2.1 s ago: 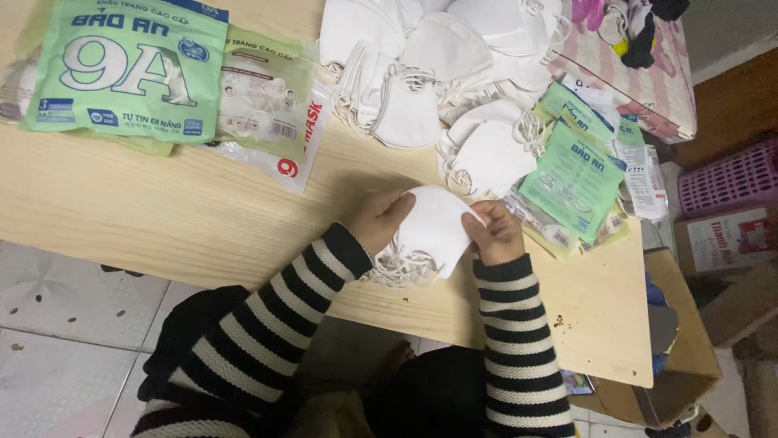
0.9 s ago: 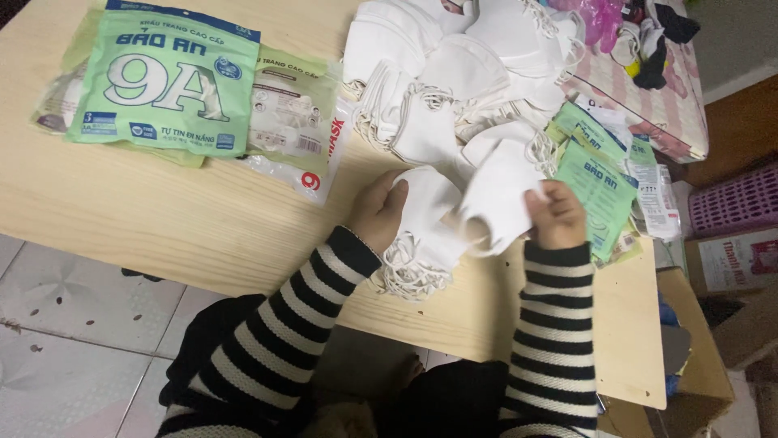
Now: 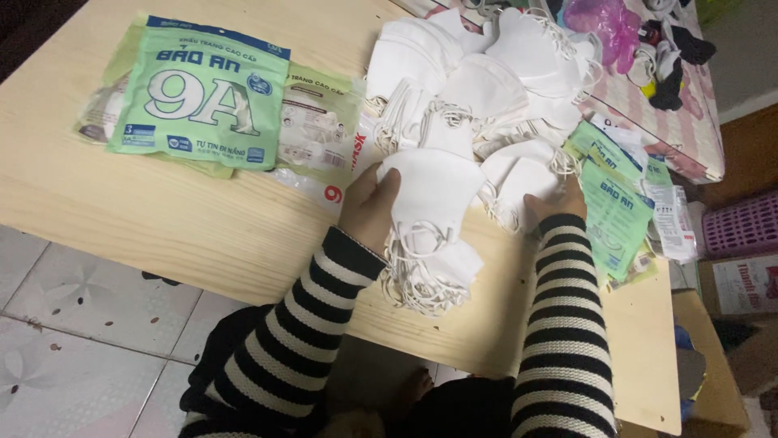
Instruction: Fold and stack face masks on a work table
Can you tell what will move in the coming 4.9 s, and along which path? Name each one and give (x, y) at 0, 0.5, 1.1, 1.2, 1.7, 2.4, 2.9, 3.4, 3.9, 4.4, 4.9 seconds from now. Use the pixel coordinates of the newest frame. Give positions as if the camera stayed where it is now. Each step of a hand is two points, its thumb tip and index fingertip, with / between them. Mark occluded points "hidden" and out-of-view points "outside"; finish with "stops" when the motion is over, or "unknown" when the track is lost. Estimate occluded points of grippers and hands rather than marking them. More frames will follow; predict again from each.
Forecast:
stack of white face masks: (428, 231) (439, 242) (448, 253) (448, 254) (463, 271) (456, 261) (455, 274) (458, 268) (456, 278) (456, 287) (429, 272)
white face mask: (525, 186) (539, 209) (531, 227) (526, 237) (469, 252) hidden hidden hidden hidden hidden hidden
white face mask: hidden hidden hidden hidden hidden (507, 244) (477, 251) (471, 238) hidden hidden hidden
white face mask: hidden hidden hidden hidden hidden hidden hidden (507, 263) (514, 237) (464, 262) hidden
left hand: (394, 166)/(400, 157) (406, 175)/(411, 166) (424, 194)/(422, 182) (424, 193)/(423, 183) (451, 219)/(453, 203) (430, 200)/(432, 191) (446, 209)/(442, 197) (440, 206)/(441, 194) (435, 241)/(455, 226) (462, 224)/(461, 240) (380, 165)/(389, 158)
right hand: (526, 198)/(563, 178) (570, 213)/(585, 204) (575, 237)/(577, 235) (569, 237)/(569, 235) (499, 242)/(503, 240) (527, 239)/(535, 236) (502, 239)/(508, 238) (521, 239)/(528, 235) (537, 241)/(545, 240) (475, 253)/(479, 245) (427, 275)/(446, 224)

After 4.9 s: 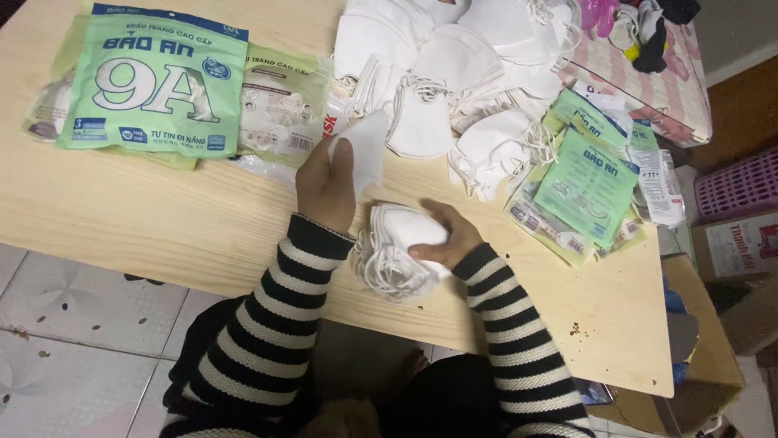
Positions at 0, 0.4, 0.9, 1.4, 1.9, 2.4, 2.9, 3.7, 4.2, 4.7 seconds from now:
stack of white face masks: (401, 249) (469, 183) (475, 182) (476, 184) (494, 177) stops
small stack of white face masks: (365, 148) (393, 172) (410, 208) (412, 207) (412, 208) (415, 227) (411, 213) (416, 218) (405, 203) (416, 228)
white face mask: hidden hidden hidden hidden hidden hidden hidden (488, 186) (485, 199) (426, 221)
left hand: (342, 142)/(353, 135) (380, 155)/(379, 147) (398, 187)/(402, 187) (398, 184)/(404, 183) (400, 185)/(409, 188) (413, 184)/(422, 202) (407, 190)/(410, 195) (406, 191)/(409, 191) (398, 185)/(403, 182) (416, 188)/(422, 196)
right hand: (405, 254)/(423, 202) (482, 197)/(511, 166) (482, 196)/(507, 161) (482, 200)/(493, 188) (438, 232)/(458, 203) (431, 222)/(449, 200) (480, 195)/(487, 192) (478, 207)/(498, 192) (488, 208)/(496, 202) (436, 230)/(441, 227)

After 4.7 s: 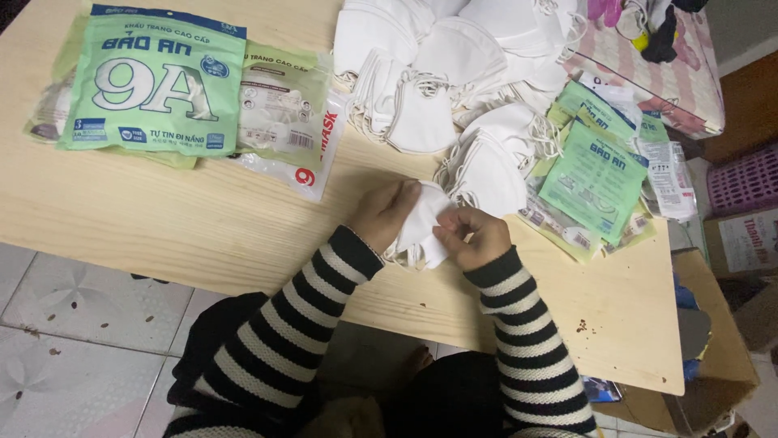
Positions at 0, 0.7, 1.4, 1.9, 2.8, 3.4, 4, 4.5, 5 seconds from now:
small stack of white face masks: (416, 226) (420, 223) (414, 227) (418, 223) (415, 216) (408, 212) (421, 226) stops
white face mask: hidden (490, 182) (431, 220) hidden hidden hidden hidden hidden hidden
white face mask: hidden hidden hidden hidden (489, 179) (471, 202) (429, 221) hidden hidden
left hand: (414, 185)/(422, 194) (409, 194)/(407, 185) (403, 189)/(405, 198) (407, 196)/(409, 192) (405, 192)/(403, 182) (399, 185)/(400, 173) (412, 185)/(412, 197) (408, 193)/(404, 195) (407, 193)/(406, 191)
right hand: (436, 227)/(441, 224) (481, 202)/(493, 192) (441, 231)/(447, 220) (475, 197)/(479, 190) (491, 196)/(514, 178) (493, 198)/(500, 196) (472, 190)/(478, 190) (483, 199)/(506, 187) (483, 196)/(517, 180)

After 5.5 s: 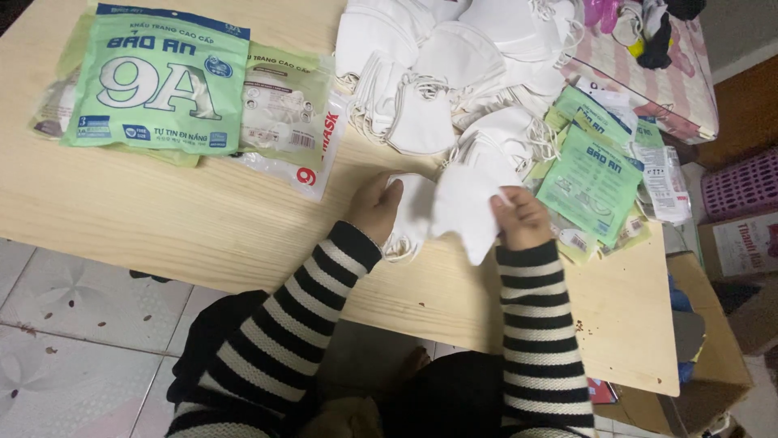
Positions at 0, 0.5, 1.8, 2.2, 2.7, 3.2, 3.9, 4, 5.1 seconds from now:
small stack of white face masks: (411, 214) (421, 225) (421, 228) (424, 238) (416, 231) (416, 230) (422, 221) (422, 221) (410, 226)
white face mask: (467, 209) (427, 220) hidden hidden hidden hidden hidden hidden hidden
white face mask: hidden hidden hidden (493, 179) (491, 179) (436, 211) hidden hidden hidden
white face mask: hidden hidden hidden hidden hidden hidden hidden (493, 174) (456, 208)
left hand: (399, 176)/(402, 165) (407, 187)/(407, 176) (409, 194)/(397, 216) (415, 205)/(406, 217) (403, 194)/(407, 185) (396, 180)/(403, 184) (403, 188)/(405, 193) (404, 187)/(404, 188) (399, 173)/(407, 163)
right hand: (492, 194)/(492, 190) (486, 189)/(485, 188) (447, 203)/(452, 199) (491, 196)/(531, 177) (521, 180)/(527, 185) (466, 199)/(470, 201) (487, 194)/(523, 176) (486, 197)/(526, 176) (485, 201)/(495, 198)

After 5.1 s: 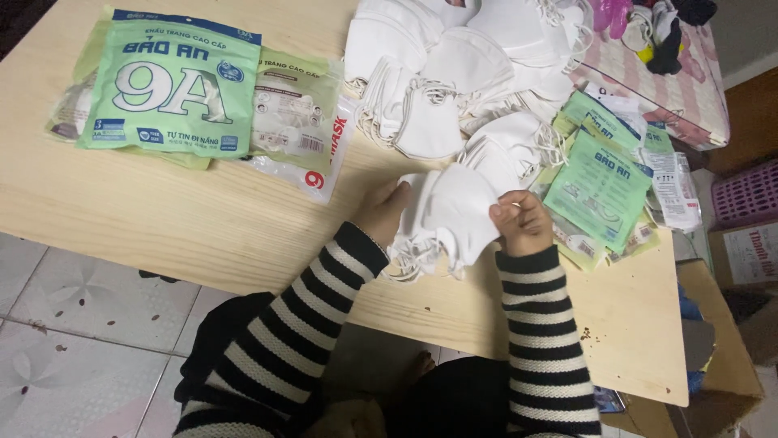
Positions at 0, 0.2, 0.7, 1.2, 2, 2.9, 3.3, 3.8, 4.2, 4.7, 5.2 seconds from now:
white face mask: (462, 212) (446, 217) hidden hidden hidden hidden hidden hidden hidden hidden hidden
white face mask: hidden hidden (482, 210) (437, 224) hidden hidden hidden hidden hidden hidden hidden
white face mask: hidden hidden hidden hidden (494, 181) (434, 217) hidden hidden hidden hidden hidden
white face mask: hidden hidden hidden hidden hidden hidden hidden (513, 184) (429, 226) hidden hidden
left hand: (406, 176)/(414, 166) (409, 176)/(415, 172) (411, 182)/(415, 186) (422, 195)/(421, 205) (419, 195)/(415, 192) (418, 189)/(411, 172) (408, 197)/(414, 163) (406, 211)/(418, 205) (425, 192)/(411, 215) (404, 212)/(398, 200) (410, 193)/(418, 180)
right hand: (491, 205)/(501, 202) (484, 208)/(491, 206) (518, 197)/(526, 195) (474, 202)/(477, 200) (488, 195)/(503, 194) (479, 196)/(489, 188) (497, 198)/(531, 176) (538, 194)/(541, 190) (448, 219)/(452, 221) (480, 193)/(526, 173) (506, 197)/(514, 188)

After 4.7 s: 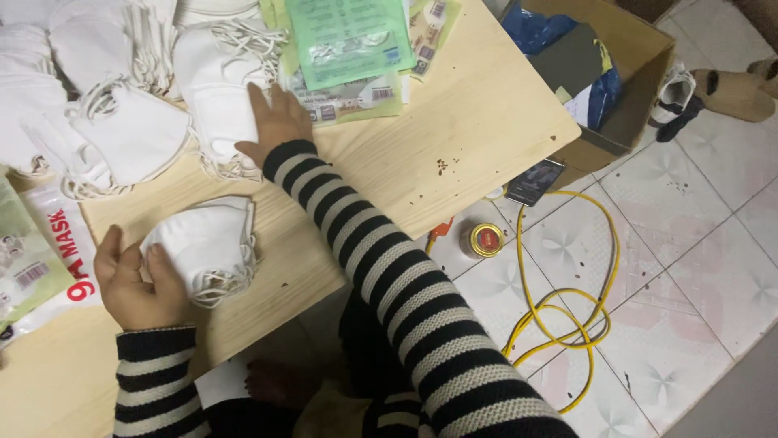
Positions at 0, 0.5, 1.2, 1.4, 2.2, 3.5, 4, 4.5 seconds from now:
small stack of white face masks: (204, 248) (184, 242) (166, 242) (186, 236) (197, 243) (191, 243) (202, 244) (195, 249)
white face mask: hidden (233, 127) (225, 164) (246, 181) hidden hidden hidden hidden
white face mask: hidden hidden hidden hidden (244, 174) (195, 227) hidden hidden
white face mask: hidden hidden hidden hidden hidden (252, 151) (248, 154) (218, 203)
left hand: (152, 250)/(145, 242) (124, 239)/(122, 219) (79, 238)/(83, 234) (111, 228)/(119, 222) (137, 224)/(152, 211) (125, 228)/(141, 215) (145, 229)/(159, 217) (144, 225)/(159, 213)
right hand: (238, 145)/(253, 84) (263, 124)/(260, 109) (254, 130)/(264, 110) (265, 156)/(266, 138) (264, 149)/(261, 138) (261, 164)/(272, 115) (265, 138)/(270, 131) (227, 167)/(226, 147)

